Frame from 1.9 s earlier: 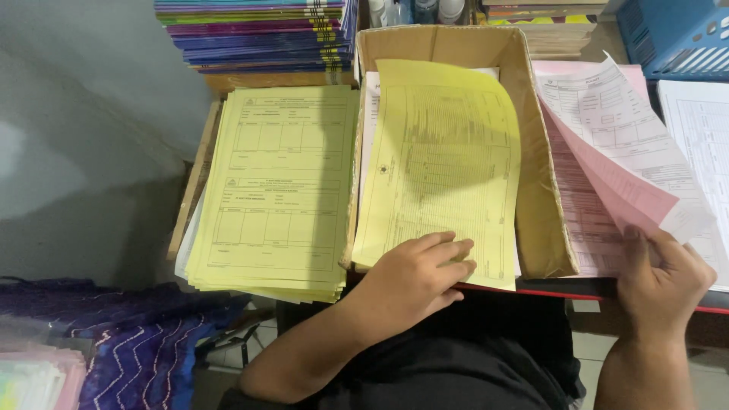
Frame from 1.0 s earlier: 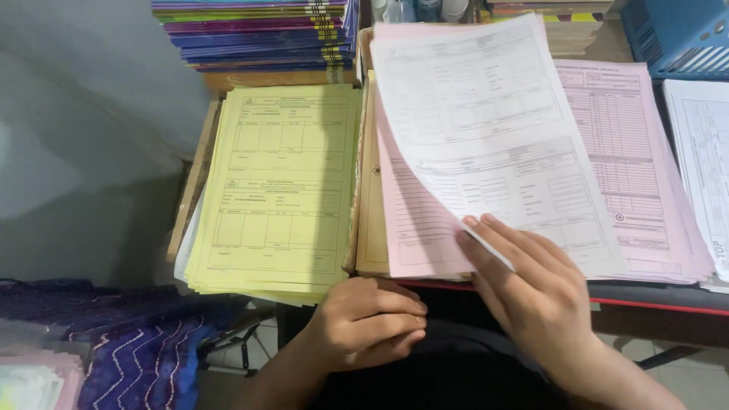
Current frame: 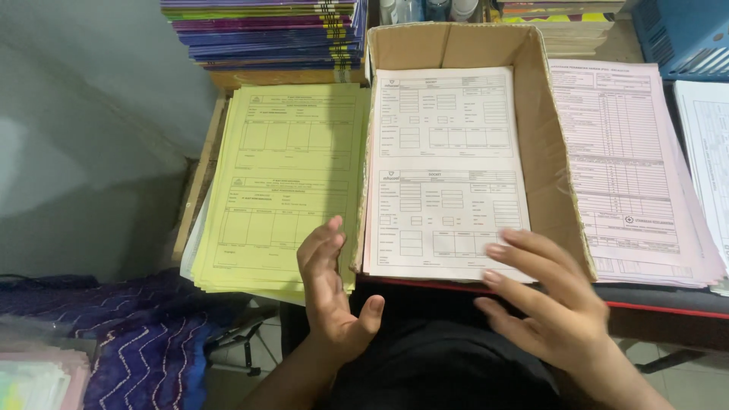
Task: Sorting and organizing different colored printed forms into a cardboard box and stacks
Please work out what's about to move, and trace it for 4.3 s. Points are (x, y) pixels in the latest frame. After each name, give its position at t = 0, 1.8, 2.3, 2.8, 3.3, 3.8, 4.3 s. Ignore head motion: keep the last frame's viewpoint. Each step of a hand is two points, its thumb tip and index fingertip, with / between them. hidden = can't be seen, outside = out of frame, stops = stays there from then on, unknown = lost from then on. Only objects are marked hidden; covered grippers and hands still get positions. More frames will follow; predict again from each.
white ruled form with TOP logo: (709, 165) hidden hidden outside (660, 168) (650, 182) (646, 192)
left hand: (377, 296)/(340, 239) (401, 277)/(335, 214) (401, 278)/(344, 212) (400, 279)/(346, 211) (400, 284)/(352, 212) (389, 293)/(343, 212) (301, 288)/(277, 233)

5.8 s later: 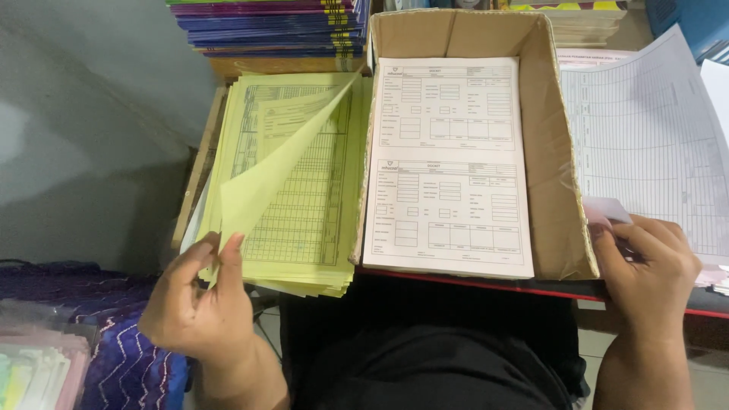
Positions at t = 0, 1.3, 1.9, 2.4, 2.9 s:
yellow two-part form: (273, 165) (456, 166) stops
white ruled form with TOP logo: (644, 142) (633, 99) (561, 129) (475, 160) (451, 189)
pink checklist form: (598, 210) (661, 173) (577, 232) (406, 235) (455, 79)
left hand: (236, 235)/(210, 246) (447, 270)/(465, 258) (445, 306)/(443, 300) (411, 288)/(369, 212) (404, 292)/(372, 207)
right hand: (604, 224)/(607, 228) (711, 237)/(719, 239) (632, 266)/(630, 264) (452, 265)/(464, 278) (441, 310)/(409, 287)

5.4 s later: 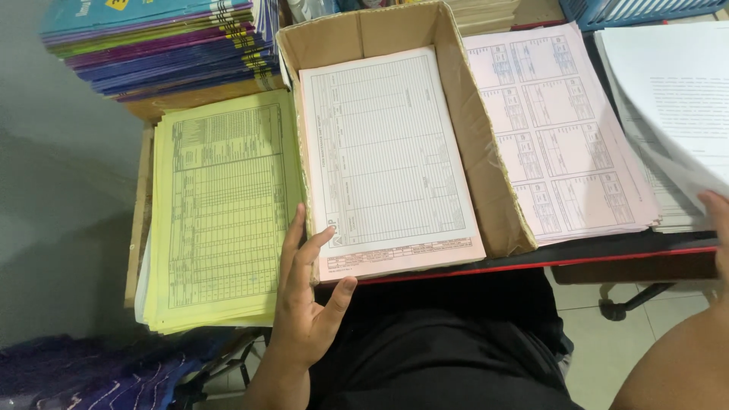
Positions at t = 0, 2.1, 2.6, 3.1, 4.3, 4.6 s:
white page of typed text: (678, 108) (635, 120) (641, 116) (648, 111) (685, 113) (683, 109)
right hand: (690, 195)/(693, 196) (707, 198)/(707, 192) unknown

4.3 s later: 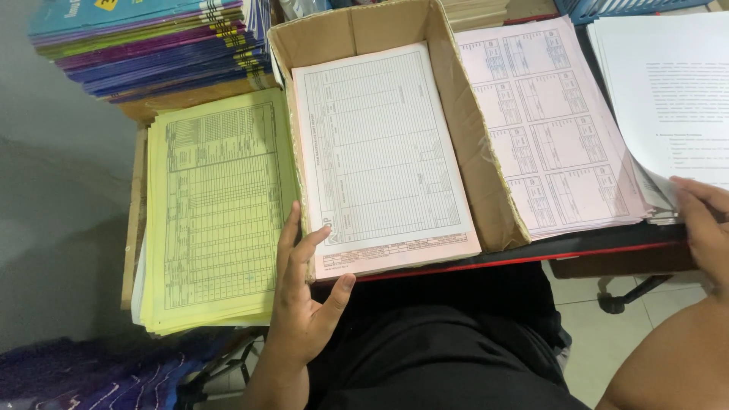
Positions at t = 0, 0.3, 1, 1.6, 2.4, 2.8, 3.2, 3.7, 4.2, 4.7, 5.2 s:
white page of typed text: (678, 102) (676, 99) (633, 111) (582, 126) (569, 126) (560, 126) (562, 126) (562, 125) (561, 122) (543, 100) (540, 109)
pink sheet with printed card panels: (549, 128) (549, 128) (549, 128) (549, 128) (549, 128) (549, 128) (549, 128) (549, 128) (536, 205) (566, 159) (545, 159)
left hand: (350, 277)/(330, 232) (350, 277)/(329, 233) (352, 277)/(330, 233) (353, 276)/(331, 232) (297, 301)/(271, 246) (247, 294)/(233, 263) (251, 292)/(239, 264) (249, 291)/(239, 263) (251, 294)/(239, 264) (258, 323)/(249, 289) (229, 307)/(228, 293)
right hand: (679, 193)/(674, 179) (682, 181)/(689, 178) unknown

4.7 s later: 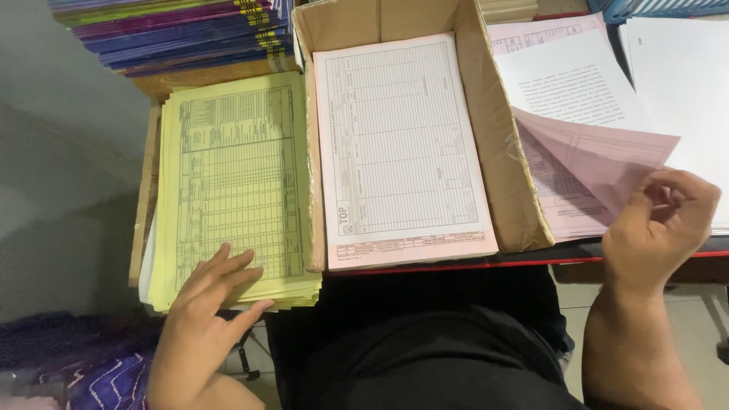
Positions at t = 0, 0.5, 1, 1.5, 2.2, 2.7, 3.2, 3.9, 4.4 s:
white page of typed text: (575, 97) (573, 106) (566, 112) (560, 95) (566, 88) (505, 140) (423, 140) (400, 151) (398, 148)
pink sheet with printed card panels: (598, 159) (573, 158) (545, 170) (548, 160) (565, 149) (449, 203) (335, 214) (360, 265) (411, 259)
yellow landscape grid form: (239, 186) (232, 185) (236, 184) (297, 136) (395, 147) (372, 159) (372, 159) hidden hidden
left hand: (269, 308)/(261, 273) (241, 290)/(241, 275) (215, 268)/(204, 278) (354, 273)/(357, 260) (439, 265)/(448, 252) (412, 331)/(414, 321) (349, 307)/(350, 302) (353, 293)/(302, 240) (341, 293)/(255, 233)
right hand: (648, 189)/(654, 181) (600, 202)/(596, 174) (559, 196)/(554, 193) (570, 197)/(560, 177) (589, 201)/(589, 173) (527, 264)/(525, 272) (405, 269)/(380, 250) (419, 278)/(385, 257) (595, 277)/(656, 270)

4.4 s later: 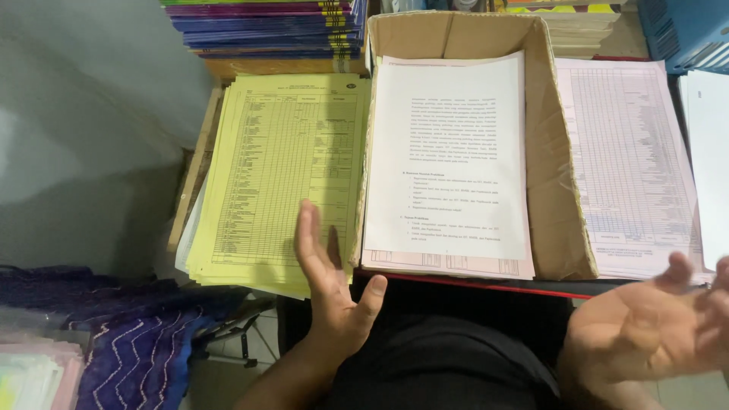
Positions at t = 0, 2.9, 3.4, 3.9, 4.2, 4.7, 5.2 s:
yellow checklist grid form: (285, 179) (285, 179) (285, 179) (281, 179) (280, 179) (286, 174) (355, 178)
blank white sheet: (709, 159) hidden (647, 166) (627, 169) (627, 169) (633, 161) (629, 159)
pink dense grid form: (627, 165) (627, 165) (627, 165) (627, 165) (627, 165) (606, 230) (594, 227)
left hand: (380, 280)/(308, 212) (292, 293)/(287, 256) (281, 284)/(284, 268) (277, 275)/(267, 261) (276, 279)/(263, 259) (243, 254)/(230, 249) (411, 270)/(415, 266)

